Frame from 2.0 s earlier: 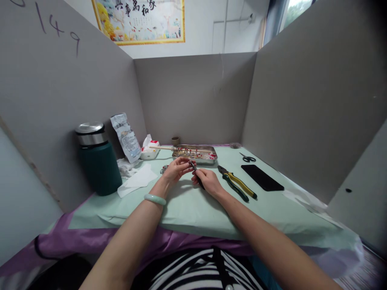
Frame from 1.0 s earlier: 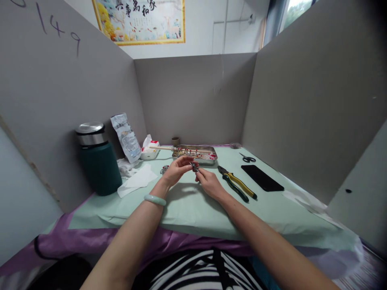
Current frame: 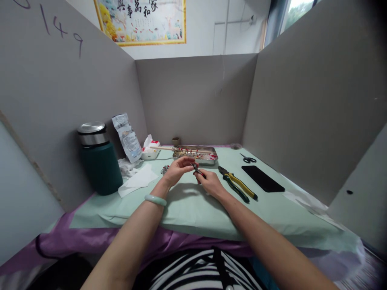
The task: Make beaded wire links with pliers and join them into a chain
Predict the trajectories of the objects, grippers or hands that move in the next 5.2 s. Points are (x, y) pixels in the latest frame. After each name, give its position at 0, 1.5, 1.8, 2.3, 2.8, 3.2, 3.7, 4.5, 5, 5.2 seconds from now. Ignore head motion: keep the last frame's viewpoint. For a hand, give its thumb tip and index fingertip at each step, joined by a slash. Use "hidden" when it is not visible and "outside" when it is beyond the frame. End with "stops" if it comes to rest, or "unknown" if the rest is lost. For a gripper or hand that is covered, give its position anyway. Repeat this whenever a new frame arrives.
right hand: (196, 173)/(197, 180) (199, 174)/(200, 178) stops

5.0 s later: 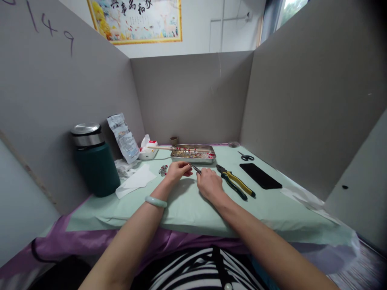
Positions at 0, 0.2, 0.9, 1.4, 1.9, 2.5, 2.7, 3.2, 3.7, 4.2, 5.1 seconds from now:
right hand: (198, 173)/(202, 174) (198, 173)/(201, 175) (198, 173)/(201, 174) (198, 174)/(202, 175) (198, 172)/(200, 176) (198, 171)/(200, 174) (198, 172)/(200, 176) (198, 172)/(201, 175) (198, 173)/(202, 176) (196, 169)/(195, 180) (198, 171)/(199, 176)

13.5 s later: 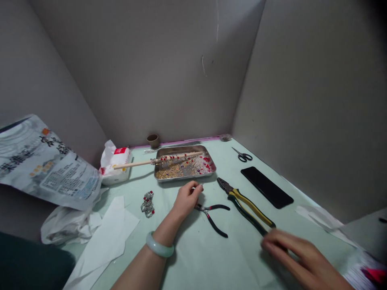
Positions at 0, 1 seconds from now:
large yellow and green pliers: (243, 205) (250, 210)
small beaded wire link: (200, 187) (192, 186)
left hand: (204, 185)/(203, 192) (191, 182)/(194, 191)
right hand: (268, 244)/(264, 249) (254, 214)/(240, 209)

